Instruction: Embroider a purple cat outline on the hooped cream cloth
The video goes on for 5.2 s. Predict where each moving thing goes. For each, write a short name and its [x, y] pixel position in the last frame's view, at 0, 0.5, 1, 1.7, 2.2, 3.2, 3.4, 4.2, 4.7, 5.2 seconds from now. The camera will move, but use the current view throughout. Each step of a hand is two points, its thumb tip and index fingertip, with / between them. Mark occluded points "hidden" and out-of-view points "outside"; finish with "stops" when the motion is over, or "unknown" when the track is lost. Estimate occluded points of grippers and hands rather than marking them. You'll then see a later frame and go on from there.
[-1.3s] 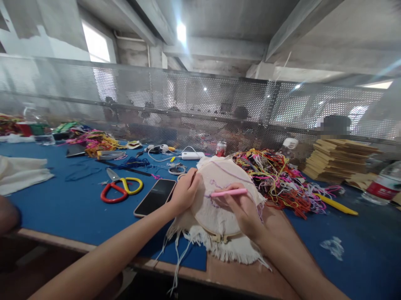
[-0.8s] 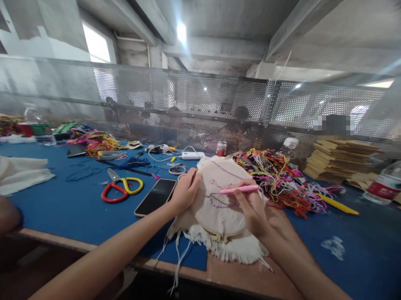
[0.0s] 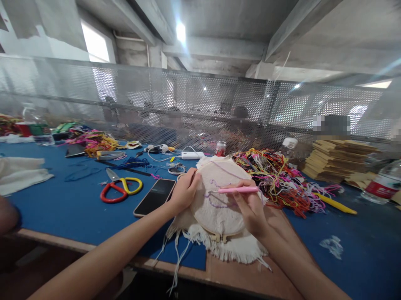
pink punch needle: [237, 190] [230, 190] [222, 184] [217, 185] [222, 185] [223, 190] [216, 191] [230, 187] [220, 187] [232, 186]
right hand: [235, 190]/[228, 188] [227, 193]/[222, 190] [217, 191]/[214, 191] [212, 195]/[208, 191] [218, 188]/[215, 189] [216, 194]/[213, 191] [211, 195]/[210, 193] [224, 190]/[218, 186] [214, 191]/[210, 188] [225, 189]/[219, 187]

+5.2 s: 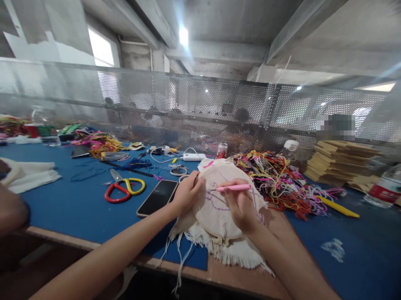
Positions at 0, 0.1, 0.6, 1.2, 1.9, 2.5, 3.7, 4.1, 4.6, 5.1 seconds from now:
pink punch needle: [233, 187] [233, 188] [222, 190] [222, 187] [228, 187] [232, 186] [229, 181] [223, 170] [227, 172] [237, 182]
right hand: [226, 190]/[221, 189] [226, 190]/[221, 190] [216, 193]/[215, 192] [216, 193]/[215, 193] [220, 192]/[219, 188] [226, 190]/[223, 187] [222, 187]/[221, 185] [219, 181]/[218, 184] [221, 182]/[219, 183] [229, 185]/[225, 184]

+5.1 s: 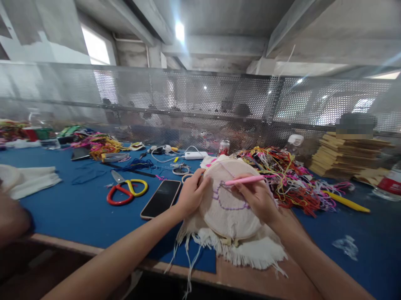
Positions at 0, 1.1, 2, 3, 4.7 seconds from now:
pink punch needle: [244, 180] [237, 183] [228, 187] [233, 185] [225, 184]
embroidery hoop with cream cloth: [232, 203] [235, 223] [234, 223] [234, 224] [237, 227]
scissors with red and yellow handles: [125, 187] [125, 187] [125, 187] [125, 187] [113, 191]
left hand: [209, 177]/[211, 175] [217, 193]/[216, 192] [214, 193]/[210, 198] [212, 195]/[207, 201] [229, 185]/[229, 184]
right hand: [235, 183]/[231, 182] [234, 186]/[233, 194] [225, 193]/[225, 195] [230, 190]/[227, 194] [106, 197]/[115, 189]

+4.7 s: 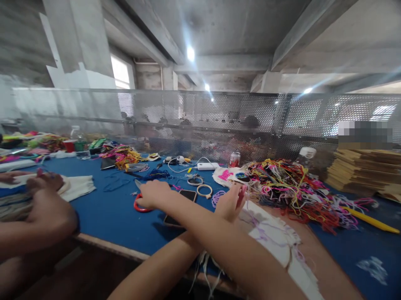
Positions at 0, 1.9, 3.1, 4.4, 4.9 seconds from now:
pink punch needle: [241, 195] [237, 188] [236, 184] stops
scissors with red and yellow handles: [144, 198] [311, 205] [286, 235] [315, 236] [295, 231]
left hand: [246, 196]/[245, 195] [242, 194]/[240, 185] [241, 189]/[237, 179] stops
right hand: [140, 203]/[146, 197] [303, 212]/[287, 205] [289, 244]/[287, 231] [322, 248]/[324, 246] unknown

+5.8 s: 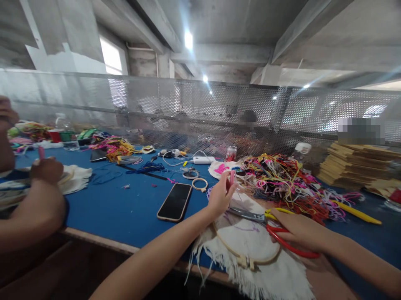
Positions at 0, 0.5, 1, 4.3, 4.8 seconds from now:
pink punch needle: [231, 180] [232, 180] [232, 181] [224, 193] [222, 188]
scissors with red and yellow handles: [267, 220] [267, 220] [270, 222] [239, 193] [119, 204]
left hand: [236, 184]/[233, 174] [236, 184]/[233, 175] [236, 185]/[233, 176] [227, 177]/[228, 179] [226, 177]/[226, 178]
right hand: [274, 232]/[264, 215] [275, 231]/[264, 214] [279, 230]/[269, 217] [239, 207]/[239, 196] [122, 200]/[127, 194]

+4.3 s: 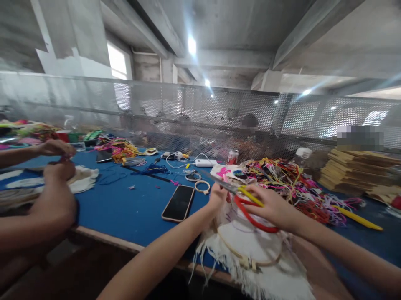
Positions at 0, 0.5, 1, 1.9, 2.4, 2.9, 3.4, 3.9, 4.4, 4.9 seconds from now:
pink punch needle: [227, 195] [225, 191] [231, 193] [266, 181] [272, 183] [264, 192] [264, 191] [249, 191] [262, 189] [264, 189]
embroidery hoop with cream cloth: [249, 236] [249, 236] [249, 236] [247, 228] [237, 191] [244, 197] stops
scissors with red and yellow handles: [241, 196] [125, 203] [131, 200] stops
left hand: [230, 180]/[231, 182] [229, 180]/[229, 181] [233, 184]/[234, 189] [231, 192]/[223, 198] [220, 169]/[221, 170] [227, 171]/[229, 167] stops
right hand: [242, 208]/[241, 198] [130, 199]/[135, 194] [237, 185]/[236, 198] [261, 180]/[259, 186] [259, 183]/[258, 183] [250, 190]/[249, 193] [250, 189]/[249, 194] [238, 191]/[239, 197] [251, 186]/[249, 190] [251, 187]/[250, 192]

